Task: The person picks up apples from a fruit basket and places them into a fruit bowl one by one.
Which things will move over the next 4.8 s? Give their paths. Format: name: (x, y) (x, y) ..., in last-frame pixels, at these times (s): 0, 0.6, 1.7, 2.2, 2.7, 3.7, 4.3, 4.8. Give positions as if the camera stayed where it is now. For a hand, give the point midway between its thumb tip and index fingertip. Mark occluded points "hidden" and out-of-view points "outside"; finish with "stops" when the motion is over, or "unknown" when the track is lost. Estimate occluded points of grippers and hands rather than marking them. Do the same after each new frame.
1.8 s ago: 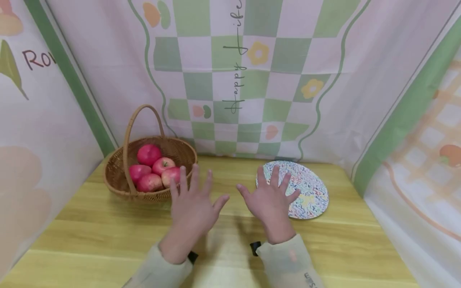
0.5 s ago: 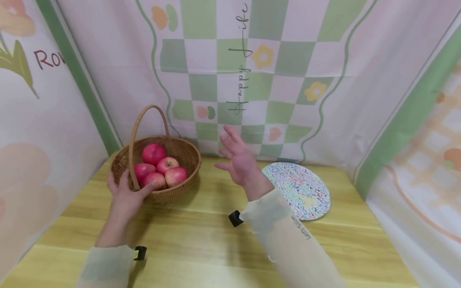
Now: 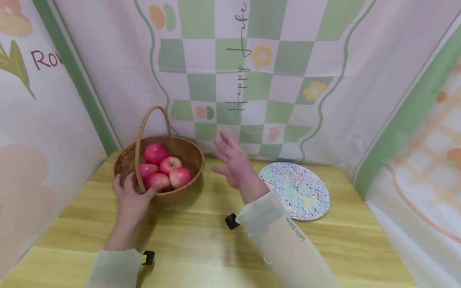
wicker basket with handle: (160, 166) (185, 165) (199, 165) (199, 167) (200, 168) (199, 168) (200, 169) (195, 169)
red-yellow apple: (180, 178) (180, 178) (211, 184) (211, 188) (211, 190) (212, 186) (218, 181) (227, 173)
left hand: (154, 180) (180, 179) (190, 182) stops
right hand: (228, 134) (225, 144) (213, 178) (212, 184) (213, 188) (217, 181) (226, 178) (237, 169)

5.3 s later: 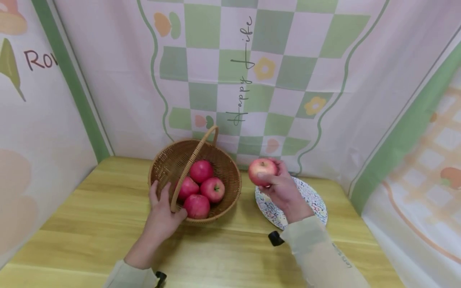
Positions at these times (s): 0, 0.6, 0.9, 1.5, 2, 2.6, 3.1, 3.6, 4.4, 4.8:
red-yellow apple: (262, 172) (302, 184) stops
right hand: (272, 169) (311, 176) (308, 180) (314, 179) (330, 168) (267, 147) (221, 175) (220, 189) (219, 193) (218, 194)

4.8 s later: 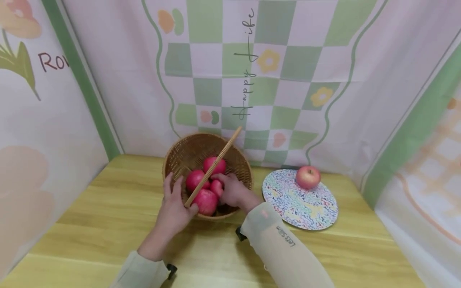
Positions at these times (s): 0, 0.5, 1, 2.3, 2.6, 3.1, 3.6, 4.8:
red apple: (217, 187) (220, 180) (225, 174) (313, 201) (325, 203) (328, 197) stops
right hand: (224, 189) (228, 178) (232, 170) (321, 196) (334, 198) (342, 192) unknown

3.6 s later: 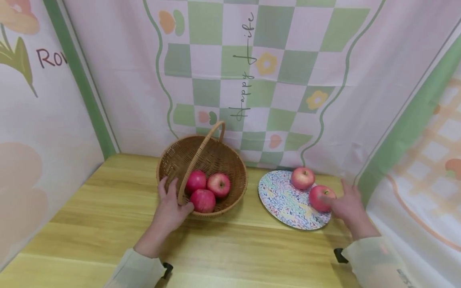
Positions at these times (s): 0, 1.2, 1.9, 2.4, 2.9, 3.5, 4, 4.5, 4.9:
red apple: (219, 185) (219, 185) (220, 184) (218, 185) (216, 187) (218, 185) (220, 177) (223, 174) (228, 172)

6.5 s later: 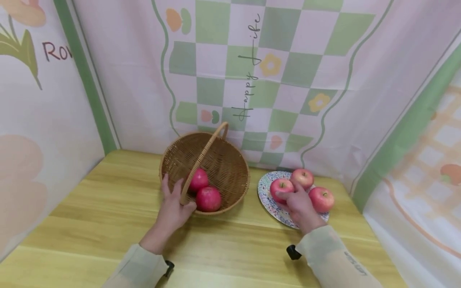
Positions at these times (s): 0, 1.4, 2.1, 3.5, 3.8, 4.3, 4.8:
red apple: (282, 190) (277, 180) stops
right hand: (294, 185) (292, 183) (293, 179) (211, 196) (211, 200) (214, 200) (222, 190)

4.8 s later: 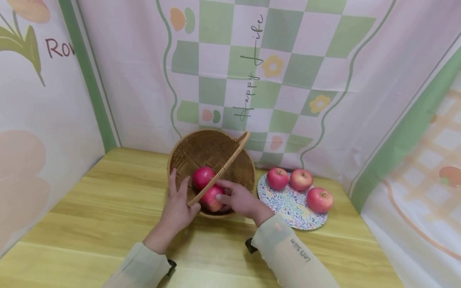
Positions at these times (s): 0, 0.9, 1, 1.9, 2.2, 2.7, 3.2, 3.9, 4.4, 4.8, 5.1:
red apple: (213, 198) (229, 178) (232, 177) (274, 180) (288, 190) (285, 201) (280, 199) stops
dark red apple: (204, 178) (204, 178) (204, 178) (204, 178) (204, 178) (204, 178) (204, 178) (204, 178) (204, 178) (210, 188) (211, 187)
right hand: (222, 189) (240, 176) (243, 174) (285, 178) (299, 184) (294, 197) (291, 195) (289, 165) (240, 166) (227, 173) (221, 176)

